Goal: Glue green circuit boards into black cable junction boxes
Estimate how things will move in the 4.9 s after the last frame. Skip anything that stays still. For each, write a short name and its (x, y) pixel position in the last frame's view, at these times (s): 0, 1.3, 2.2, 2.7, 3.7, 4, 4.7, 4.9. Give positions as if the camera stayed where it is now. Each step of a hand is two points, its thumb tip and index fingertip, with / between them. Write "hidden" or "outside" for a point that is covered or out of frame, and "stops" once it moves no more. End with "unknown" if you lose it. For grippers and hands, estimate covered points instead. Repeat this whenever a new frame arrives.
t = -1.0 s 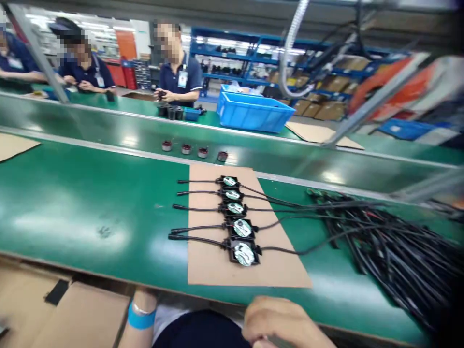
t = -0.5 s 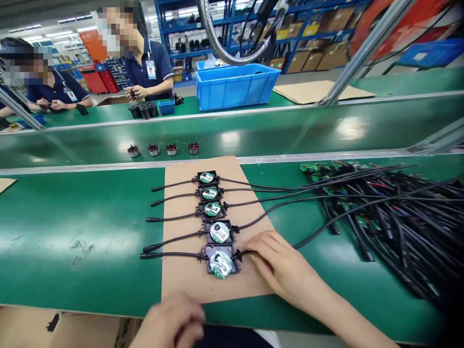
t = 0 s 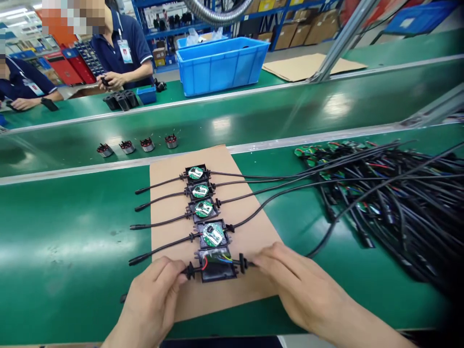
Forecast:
left hand: (177, 274)/(187, 269) (187, 267)/(198, 262) (195, 292)/(206, 261) (210, 280)/(221, 273) (206, 283)/(226, 262) (208, 282)/(228, 263) (187, 243)/(196, 234) (184, 238)/(189, 239)
right hand: (277, 269)/(255, 271) (238, 285)/(223, 267) (240, 285)/(220, 268) (245, 272)/(243, 283) (244, 266)/(240, 272) (240, 257)/(241, 267) (243, 229)/(234, 228) (247, 230)/(243, 235)

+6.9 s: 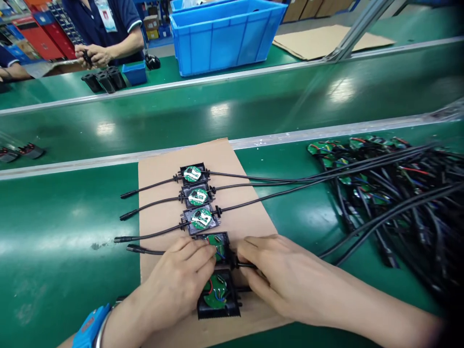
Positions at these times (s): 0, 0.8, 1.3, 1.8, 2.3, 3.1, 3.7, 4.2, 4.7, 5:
left hand: (207, 267)/(220, 260) (198, 267)/(223, 255) (201, 274)/(227, 251) (197, 266)/(223, 246) (170, 231)/(179, 231) (178, 223)/(185, 225) (174, 228)/(185, 215) (179, 240)/(192, 216) (198, 231)/(210, 231) (197, 235)/(215, 218)
right hand: (252, 266)/(248, 268) (245, 250)/(245, 263) (242, 246)/(243, 258) (242, 234)/(240, 247) (252, 225)/(244, 233) (218, 232)/(204, 223) (217, 232)/(203, 223) (230, 230)/(221, 224) (226, 213)/(225, 221) (229, 215)/(227, 223)

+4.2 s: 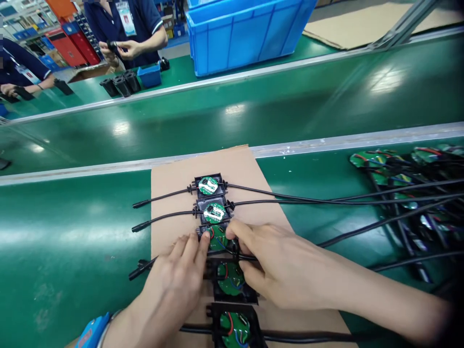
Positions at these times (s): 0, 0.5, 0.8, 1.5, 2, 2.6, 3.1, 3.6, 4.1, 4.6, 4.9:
cabled green circuit board with black box: (216, 238) (220, 235) (218, 233) (220, 232) (219, 248) stops
cabled green circuit board with black box: (214, 213) (214, 213) (214, 213) (214, 213) (213, 206) (214, 207) (211, 209) (211, 209) (215, 208) (214, 207) (217, 203)
left hand: (191, 262)/(206, 234) (212, 255)/(226, 255) (211, 259)/(232, 240) (212, 259)/(232, 237) (184, 212)/(187, 214) (193, 211)/(194, 215) (188, 213)/(194, 214) (186, 224)/(201, 205) (206, 220)/(214, 221) (202, 221)/(216, 219) (204, 224)/(224, 213)
right hand: (251, 259)/(240, 250) (246, 237)/(245, 245) (249, 238)/(247, 247) (245, 233)/(242, 244) (251, 207)/(247, 213) (238, 217)/(229, 214) (229, 221)/(225, 221) (227, 221)/(222, 220) (238, 217)/(243, 224) (237, 204)/(238, 214) (234, 209)/(232, 215)

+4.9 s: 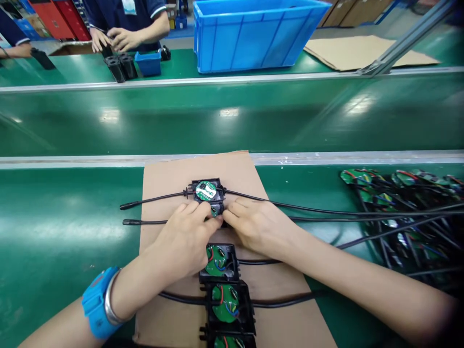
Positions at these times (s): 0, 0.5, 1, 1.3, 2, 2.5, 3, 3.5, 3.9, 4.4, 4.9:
cabled green circuit board with black box: (214, 212) (213, 216) (210, 230) stops
left hand: (200, 234)/(220, 223) (201, 237)/(221, 215) (176, 198)/(179, 196) (181, 193)/(185, 195) (187, 193)/(189, 196) (184, 194)/(188, 197) (182, 199)/(187, 208) (200, 204)/(209, 201) (198, 205)/(204, 207) (195, 205)/(211, 198) (195, 208)/(216, 200)
right hand: (231, 219)/(228, 225) (234, 216)/(225, 220) (239, 195)/(233, 191) (245, 205)/(243, 212) (225, 200)/(207, 198) (223, 200)/(205, 197) (222, 201)/(208, 201) (240, 201)/(226, 196) (226, 195)/(225, 201) stops

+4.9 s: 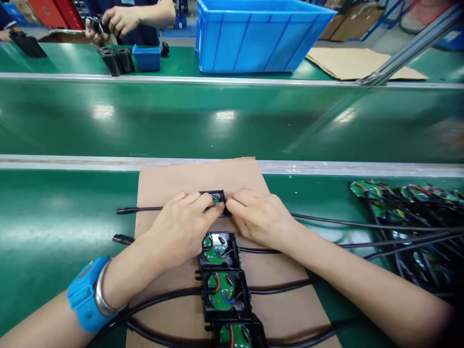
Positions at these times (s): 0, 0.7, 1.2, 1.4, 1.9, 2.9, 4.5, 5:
cabled green circuit board with black box: (236, 336) (236, 336) (236, 336) (236, 336) outside (183, 209) hidden hidden
cabled green circuit board with black box: (223, 291) (223, 291) (223, 291) (223, 291) (232, 345) (180, 183) hidden hidden
cabled green circuit board with black box: (217, 249) (217, 249) (217, 249) (217, 249) (217, 249) (185, 174) hidden hidden
cabled green circuit board with black box: (217, 247) (217, 247) (217, 247) (217, 247) (217, 247) (191, 158) hidden hidden
cabled green circuit board with black box: (215, 202) (219, 201) (214, 201) (213, 216) (213, 216) (180, 152) hidden hidden
left hand: (198, 219)/(221, 209) (197, 216)/(219, 207) (200, 213)/(218, 200) (187, 237)/(207, 218) outside (128, 172)/(140, 169) unknown
right hand: (234, 205)/(231, 213) (233, 200)/(230, 210) (226, 197)/(223, 200) (249, 234)/(238, 218) outside (410, 180)/(380, 169) unknown

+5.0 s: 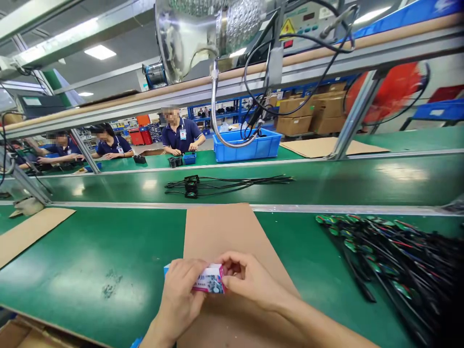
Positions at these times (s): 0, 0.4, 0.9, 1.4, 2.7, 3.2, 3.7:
pink, white and blue glue carton: (197, 277) (193, 275) (194, 258) (202, 234) (169, 243) (158, 245) (158, 245)
white glue tube: hidden hidden hidden hidden (212, 258) (186, 291) outside
small white plastic nozzle: hidden hidden hidden hidden hidden (227, 261) (217, 283)
left hand: (195, 285)/(210, 267) (197, 282)/(213, 269) (208, 272)/(214, 254) (214, 251)/(221, 250) (168, 248)/(177, 236) (187, 299)/(184, 303) unknown
right hand: (225, 282)/(216, 272) (230, 286)/(225, 279) (239, 278)/(233, 279) (236, 260)/(230, 257) (232, 253)/(236, 257) (231, 261)/(231, 265) outside

